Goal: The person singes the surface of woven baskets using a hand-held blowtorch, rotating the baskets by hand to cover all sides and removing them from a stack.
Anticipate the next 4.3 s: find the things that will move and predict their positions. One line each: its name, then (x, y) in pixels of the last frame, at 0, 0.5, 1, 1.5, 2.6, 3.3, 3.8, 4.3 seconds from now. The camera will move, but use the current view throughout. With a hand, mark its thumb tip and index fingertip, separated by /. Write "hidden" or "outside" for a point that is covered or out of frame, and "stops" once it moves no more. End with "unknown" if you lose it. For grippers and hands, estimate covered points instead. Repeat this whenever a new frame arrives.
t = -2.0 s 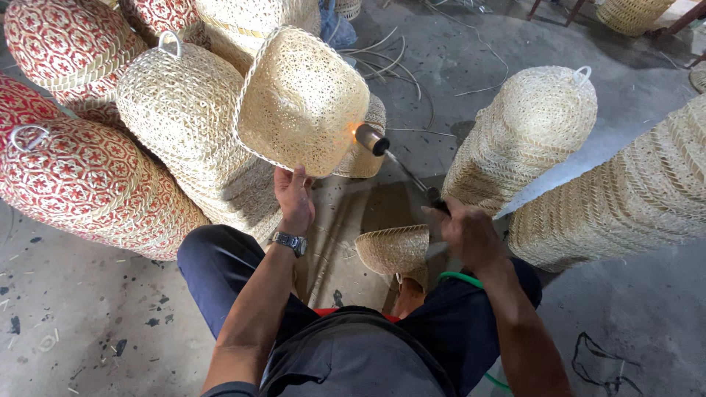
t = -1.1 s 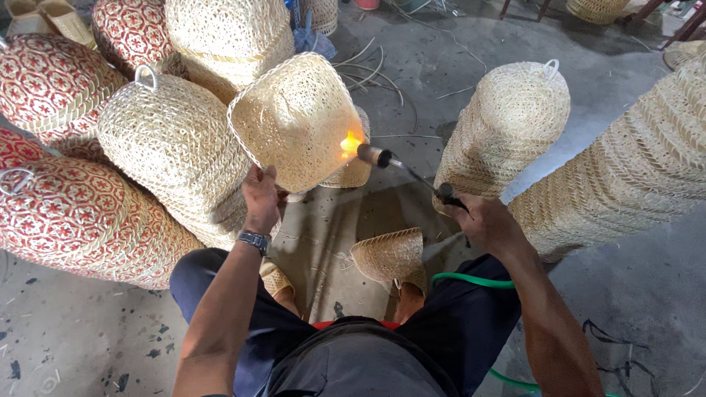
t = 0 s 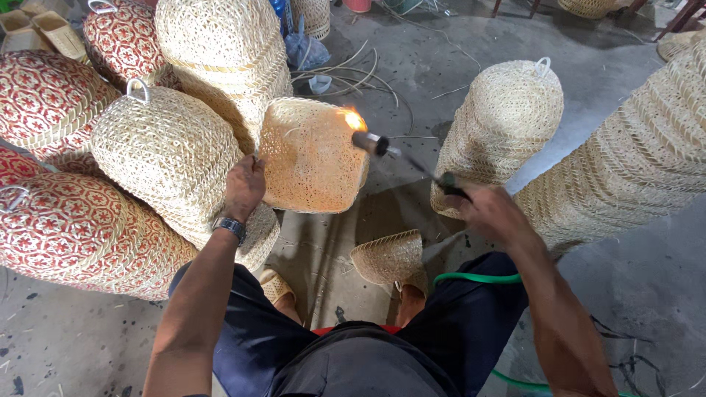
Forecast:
gas blowtorch: (410, 162) (374, 192) (413, 140) (398, 150) (386, 183) (412, 151) (409, 167) (411, 152)
cream woven basket with loop: (313, 156) (335, 161) (346, 212) (356, 223) (316, 171) (291, 168) (277, 138) (285, 137)
left hand: (262, 160)/(259, 164) (286, 162)/(280, 165) (308, 177)/(314, 172) (349, 191)/(350, 178) (277, 172)/(282, 178) (216, 171)/(227, 174) (222, 176)/(241, 161) (234, 166)/(243, 183)
right hand: (446, 200)/(451, 196) (397, 219)/(411, 209) (413, 200)/(438, 198) (399, 208)/(409, 211) (445, 211)/(450, 216) (467, 187)/(481, 211) (462, 199)/(466, 220) (456, 194)/(463, 208)

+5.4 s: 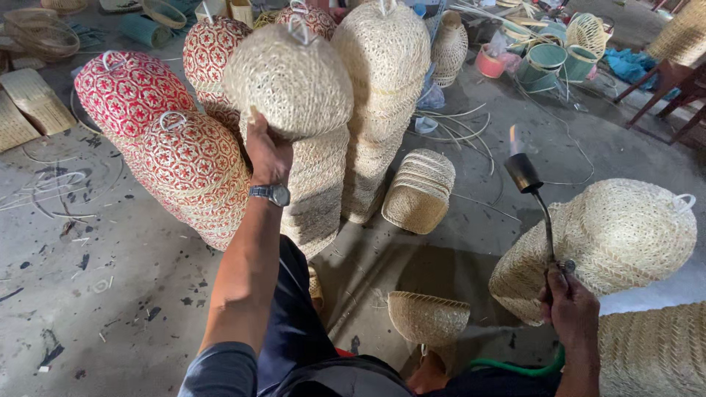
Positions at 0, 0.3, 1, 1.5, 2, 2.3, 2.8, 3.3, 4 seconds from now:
gas blowtorch: (545, 215) (556, 210) (554, 199) (568, 203) (556, 199) (536, 201) (505, 202) (507, 199) (432, 219)
cream woven basket with loop: (289, 83) (294, 94) (298, 105) (287, 110) stops
cream woven basket with loop: (427, 319) (427, 319) (427, 319) (427, 319) (432, 314) (422, 281) (431, 236) (436, 242) (408, 203)
left hand: (262, 112)/(267, 111) (268, 107)/(239, 112) (332, 115)/(296, 53) (414, 296)/(406, 276) (420, 322)/(412, 314) (409, 291)/(400, 292) (408, 282)/(405, 282) (399, 278)/(391, 236) (368, 232)/(369, 210)
right hand: (553, 270)/(544, 292) (560, 264)/(549, 287) (554, 248)/(545, 261) (559, 241)/(544, 259) (549, 237)/(535, 256) (532, 238)/(524, 258) (495, 249)/(494, 265) (490, 254)/(501, 271) (451, 266)/(460, 264)

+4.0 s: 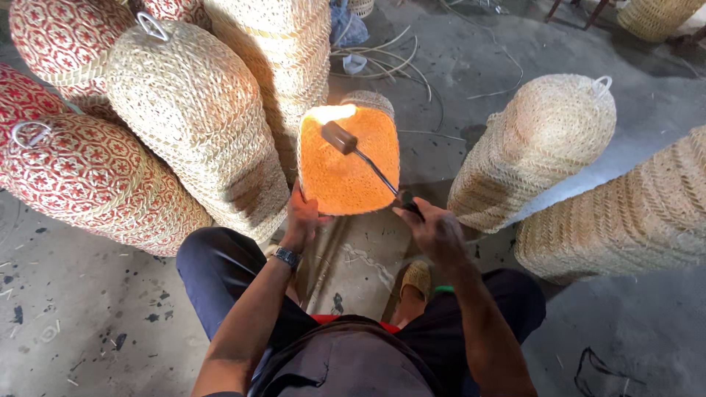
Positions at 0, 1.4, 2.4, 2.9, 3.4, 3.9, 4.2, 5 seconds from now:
gas blowtorch: (375, 170) (417, 171) (439, 143) (447, 142) (385, 191) (376, 197) (378, 204) (414, 188)
cream woven basket with loop: (349, 159) (329, 139) (354, 156) (387, 212) (364, 186) (352, 159) (344, 141) (328, 119)
left hand: (316, 199)/(312, 176) (302, 188)/(284, 162) (351, 216)/(339, 195) (336, 214)/(312, 197) (328, 213)/(327, 205) (322, 197)/(320, 184) (318, 188)/(311, 171) (313, 177)/(297, 159)
right hand: (403, 212)/(412, 207) (433, 210)/(447, 212) (417, 194)/(428, 203) (440, 200)/(446, 206) (414, 232)/(419, 223) (400, 235)/(408, 235) (401, 239)/(411, 241) (428, 237)/(440, 242)

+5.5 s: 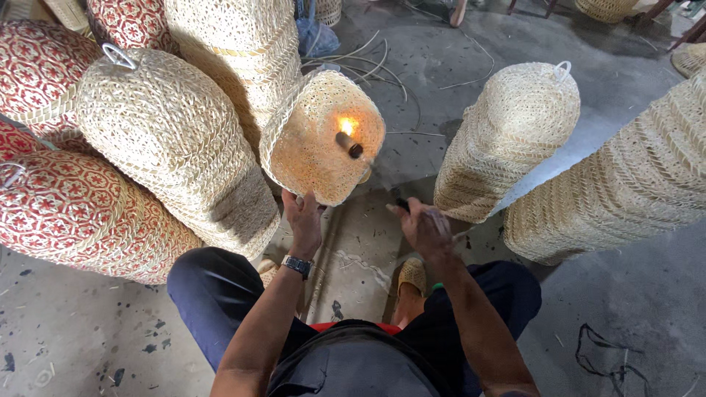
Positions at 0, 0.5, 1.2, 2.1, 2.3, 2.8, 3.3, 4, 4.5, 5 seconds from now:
gas blowtorch: (377, 174) (412, 181) (416, 175) (381, 170) (407, 153) (404, 160) (389, 175) (457, 155) (421, 153) (430, 149)
cream woven basket with loop: (322, 137) (307, 124) (314, 134) (348, 181) (349, 204) (372, 220) (346, 217) (353, 178) (317, 143) (303, 144)
left hand: (310, 191)/(297, 178) (293, 176)/(287, 161) (275, 156)/(274, 160) (302, 176)/(297, 178) (312, 185)/(311, 181) (356, 190)/(354, 169) (394, 213)/(396, 205) (327, 162)/(328, 181) (272, 123)/(275, 142) (228, 119)/(244, 137)
right hand: (394, 209)/(410, 211) (435, 224)/(441, 224) (438, 213)/(443, 214) (412, 212)/(414, 205) (414, 206)/(433, 198) (408, 213)/(423, 215) (390, 233)/(399, 233) (472, 209)/(469, 217) (474, 195)/(480, 210) (485, 195)/(482, 198)

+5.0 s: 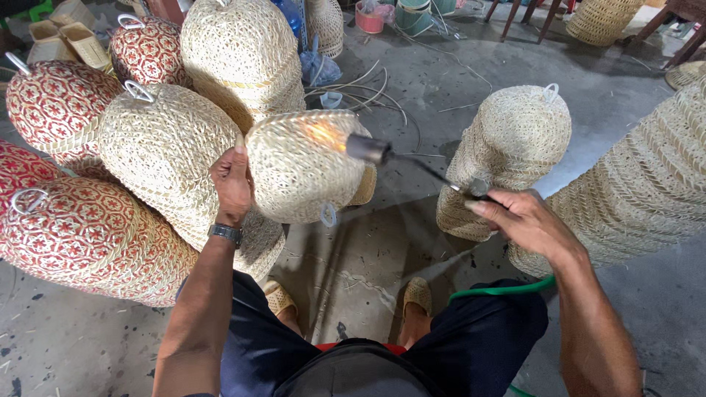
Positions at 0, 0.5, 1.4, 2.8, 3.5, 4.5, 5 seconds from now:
gas blowtorch: (422, 167) (428, 170) (406, 193) (413, 163) (397, 187) (422, 179) (420, 186)
cream woven basket with loop: (306, 167) (286, 153) (282, 138) (308, 157) (325, 180) (309, 162) (295, 162)
left hand: (237, 145)/(252, 161) (214, 157)/(239, 144) (224, 167)/(246, 159) (262, 160)/(269, 173) (294, 174)/(301, 179) (265, 161)/(272, 169) (248, 172)/(252, 173)
right hand: (476, 207)/(474, 210) (479, 210)/(482, 222) (449, 231)/(444, 226) (460, 201)/(458, 201) (438, 219)/(440, 218) (466, 211)/(464, 211) (465, 214)/(466, 218)

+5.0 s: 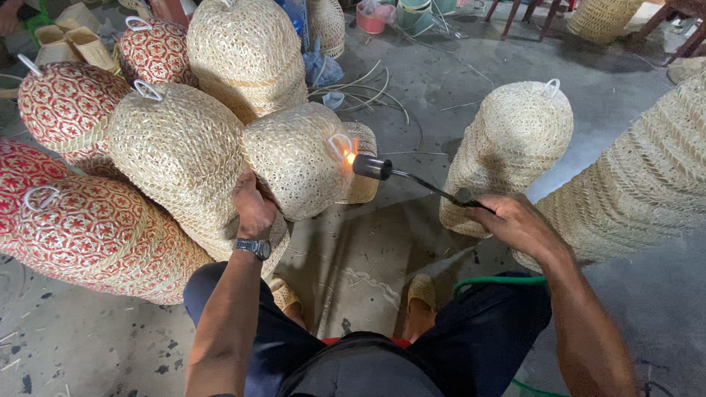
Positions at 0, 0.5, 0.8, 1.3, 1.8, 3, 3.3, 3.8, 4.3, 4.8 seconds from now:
gas blowtorch: (421, 182) (405, 220) (437, 171) (447, 148) (448, 146) (449, 121) (451, 135) (454, 152) (454, 158) (449, 145)
cream woven basket with loop: (296, 160) (299, 154) (314, 170) (312, 157) (158, 97) (141, 126) hidden hidden hidden hidden
short stack of nested woven baskets: (359, 165) (359, 165) (359, 165) (359, 165) (359, 165) (359, 165) (359, 165) (347, 161) (369, 152) (396, 225)
left hand: (249, 170)/(254, 171) (251, 176)/(262, 163) (260, 172)/(267, 170) (263, 159)/(268, 168) (99, 130)/(115, 134) (337, 203)/(331, 200) (345, 179)/(348, 192) (336, 160)/(341, 160) (359, 161)/(358, 155) (378, 234)/(382, 235)
right hand: (467, 210)/(468, 214) (453, 243)/(453, 243) (472, 200)/(479, 213) (483, 196)/(486, 210) (479, 197)/(480, 211) (458, 164)/(458, 177) (461, 171)/(460, 180) (467, 184)/(470, 197) (468, 188)/(472, 197) (465, 181)/(468, 184)

